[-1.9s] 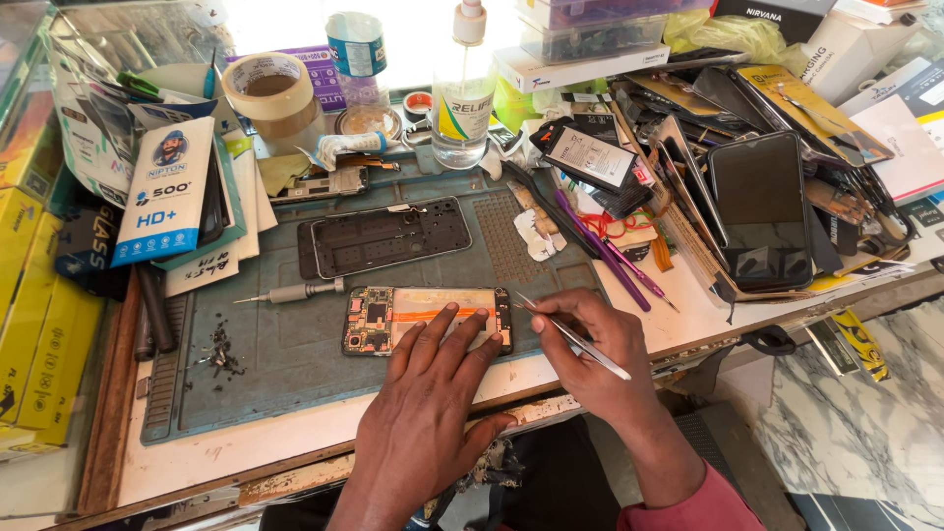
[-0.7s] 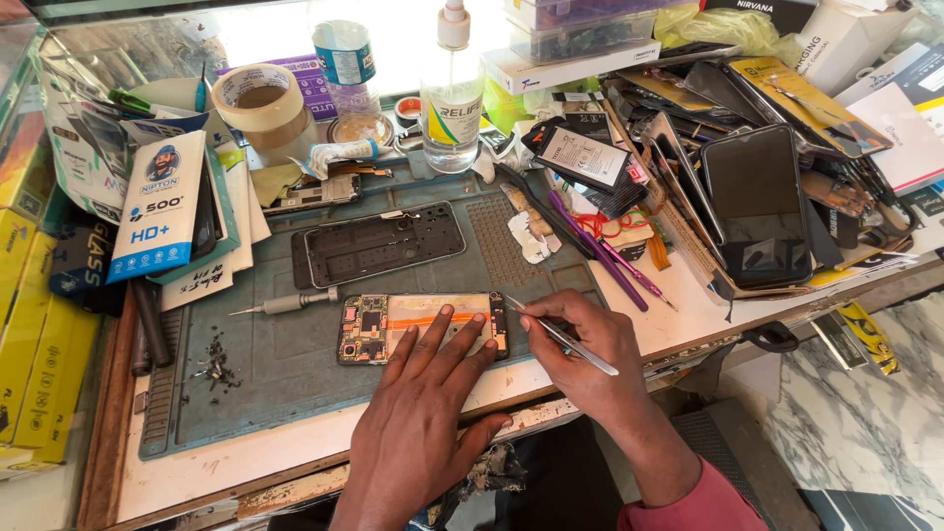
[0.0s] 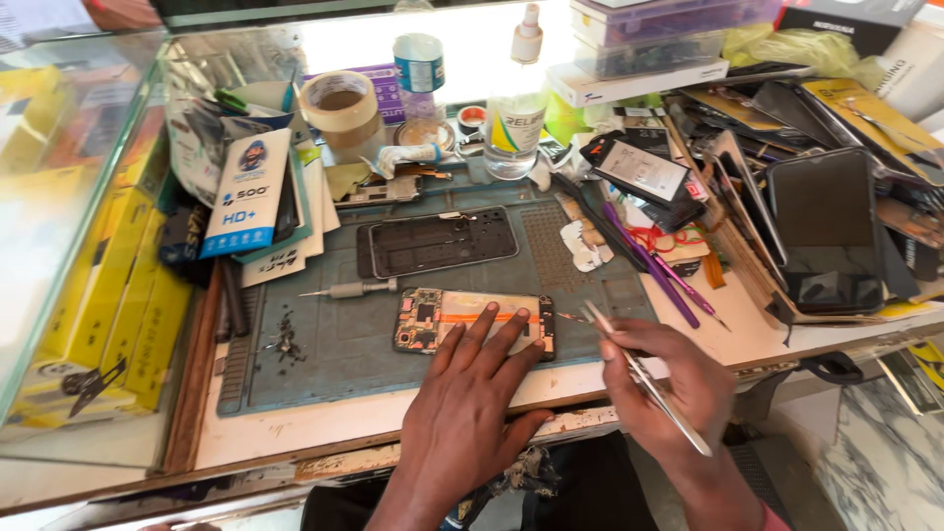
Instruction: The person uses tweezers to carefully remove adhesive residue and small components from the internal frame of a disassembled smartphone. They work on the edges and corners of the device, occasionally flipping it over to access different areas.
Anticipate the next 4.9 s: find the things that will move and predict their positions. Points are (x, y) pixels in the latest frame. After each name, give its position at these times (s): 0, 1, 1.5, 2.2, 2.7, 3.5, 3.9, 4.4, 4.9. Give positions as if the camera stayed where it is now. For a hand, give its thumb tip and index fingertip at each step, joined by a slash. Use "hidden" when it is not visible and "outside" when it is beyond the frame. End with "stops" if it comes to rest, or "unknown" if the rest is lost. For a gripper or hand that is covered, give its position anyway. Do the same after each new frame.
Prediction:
metal tweezers: (646, 379) (621, 341) (604, 345) (601, 343) stops
left hand: (544, 415)/(533, 343) (394, 348)/(379, 313) (399, 358)/(390, 331) (396, 366)/(394, 351) (402, 373)/(386, 345) (389, 375)/(381, 329) (422, 367)/(416, 333) (483, 405)/(432, 337) (460, 370)/(427, 335)
right hand: (607, 345)/(620, 329) (573, 319)/(577, 298) (559, 328)/(563, 311) (563, 319)/(567, 308) stops

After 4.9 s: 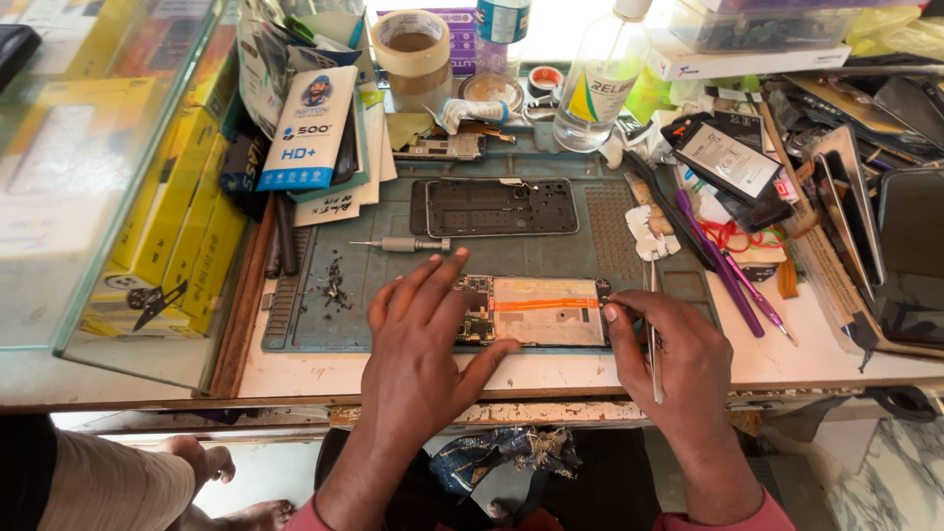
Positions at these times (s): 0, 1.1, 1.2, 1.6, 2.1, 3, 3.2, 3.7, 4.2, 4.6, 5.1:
metal tweezers: (655, 333) outside (815, 442) (713, 319) (675, 314) (718, 296) (708, 315) (663, 338) (672, 338) (672, 347) (667, 347)
left hand: (505, 344)/(476, 304) (446, 322)/(466, 297) (450, 320)/(466, 300) (479, 333)/(473, 294) (479, 331)/(468, 276) (492, 337)/(469, 274) (496, 339)/(468, 274) (444, 312)/(441, 289) (462, 319)/(439, 274) (435, 311)/(435, 278) (450, 310)/(436, 286)
right hand: (613, 309)/(622, 299) (738, 372)/(772, 334) (739, 360)/(751, 323) (676, 283)/(654, 282) (635, 314)/(648, 295) (675, 273)/(659, 234) (661, 280)/(649, 254) (614, 318)/(622, 287) (617, 321)/(631, 287) (620, 325)/(630, 296) (619, 326)/(627, 300)

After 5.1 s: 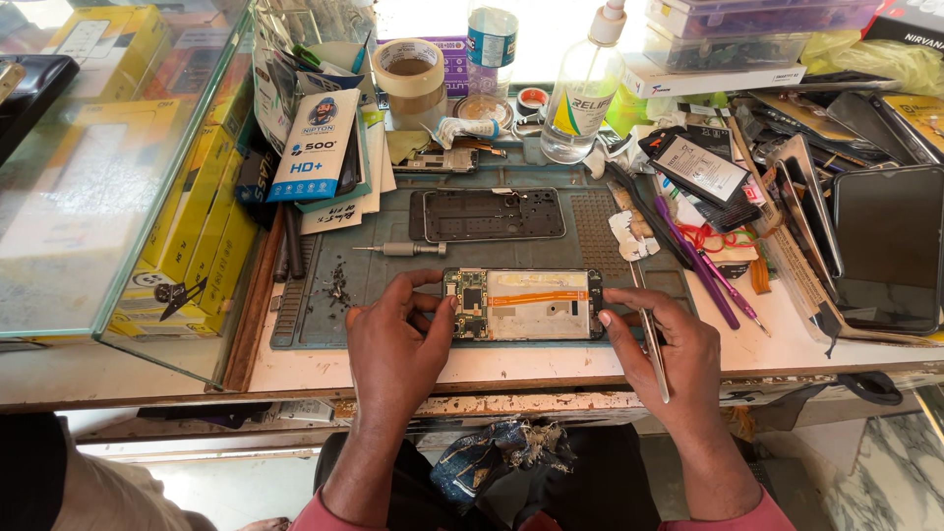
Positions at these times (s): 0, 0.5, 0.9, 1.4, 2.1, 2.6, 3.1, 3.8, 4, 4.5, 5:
metal tweezers: (651, 335) (654, 334) (652, 334) (650, 332) (652, 335) (649, 337) (708, 300) hidden hidden hidden (824, 218)
left hand: (450, 304)/(437, 282) (450, 305)/(439, 282) (455, 307)/(439, 276) (450, 306)/(443, 271) (454, 336)/(453, 266) stops
right hand: (606, 317)/(613, 292) (608, 318)/(615, 293) (610, 314)/(615, 289) (613, 312)/(616, 289) (612, 314)/(617, 291) (612, 314)/(617, 292) (659, 283)/(674, 248) outside outside (890, 182)/outside (759, 226)/(801, 180)

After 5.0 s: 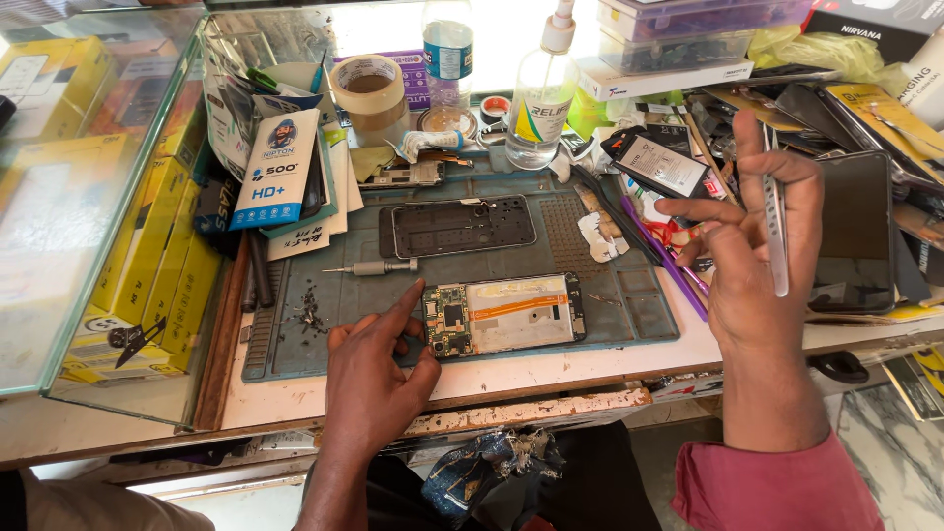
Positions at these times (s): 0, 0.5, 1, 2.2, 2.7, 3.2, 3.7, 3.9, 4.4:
metal tweezers: (774, 211) (792, 191) (825, 217) (737, 247) (722, 253) (775, 260) (822, 282) (880, 298) (855, 286)
right hand: (715, 222)/(749, 176) (720, 179)/(769, 141) (764, 182)/(789, 194) (676, 202)/(707, 230) (664, 212)/(689, 242) (718, 213)/(743, 239) (754, 230)/(787, 253) (794, 234)/(832, 260) (779, 231)/(821, 255)

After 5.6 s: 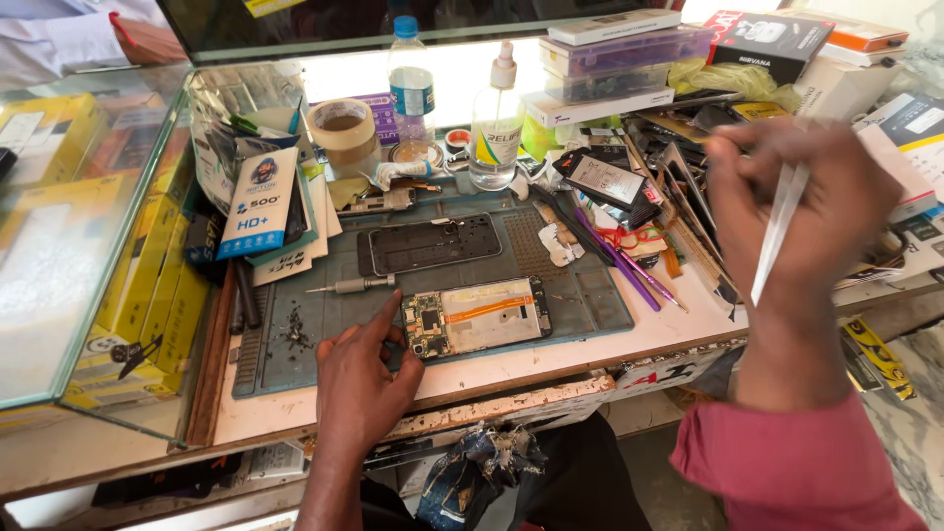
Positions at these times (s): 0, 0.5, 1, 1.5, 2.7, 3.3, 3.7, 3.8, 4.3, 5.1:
metal tweezers: (782, 214) (741, 215) (798, 148) (762, 303) (809, 126) (602, 313) (592, 321) (593, 319) (591, 313) (602, 300)
left hand: (408, 361)/(395, 294) (406, 362)/(391, 293) (406, 365)/(392, 297) (405, 364)/(391, 297) (407, 363)/(391, 296) (406, 367)/(392, 298) (404, 368)/(392, 300) (405, 367)/(392, 299) (422, 343)/(391, 300) (418, 324)/(392, 296)
right hand: (719, 156)/(751, 170) (679, 177)/(706, 190) (755, 128)/(781, 138) (694, 260)/(732, 276) (850, 142)/(806, 123) (566, 280)/(564, 286) (545, 310)/(552, 299) (545, 313)/(554, 301) (541, 313)/(554, 300) (546, 300)/(552, 262)

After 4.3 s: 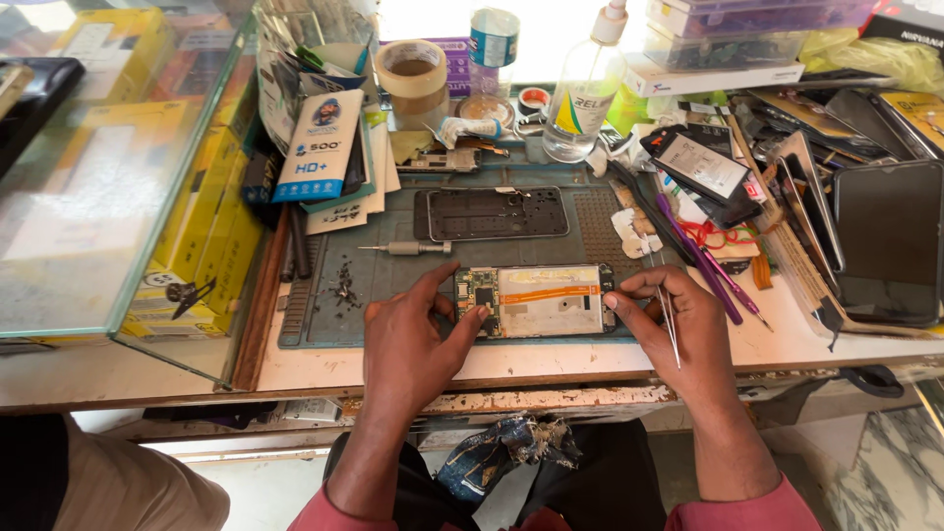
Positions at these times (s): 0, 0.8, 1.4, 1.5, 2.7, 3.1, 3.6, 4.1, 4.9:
disassembled smartphone frame: (535, 301) (538, 291) (534, 260) (535, 260) (527, 294) (521, 292) (520, 309) (526, 300) (522, 300)
metal tweezers: (665, 310) (683, 297) (676, 276) (678, 279) (654, 324) (640, 330) (714, 340) (689, 278) (658, 292)
left hand: (481, 315)/(452, 265) (480, 294)/(455, 261) (464, 264)/(441, 242) (463, 263)/(439, 244) (447, 313)/(443, 275) (441, 327)/(440, 281) (523, 378)/(510, 309) (575, 429)/(555, 307) (572, 421)/(554, 309)
right hand: (608, 301)/(624, 289) (618, 288)/(631, 248) (616, 267)/(618, 236) (617, 267)/(621, 240) (608, 321)/(607, 300) (610, 323)/(601, 306) (661, 310)/(673, 288) (633, 272)/(619, 259) (613, 288)/(608, 270)

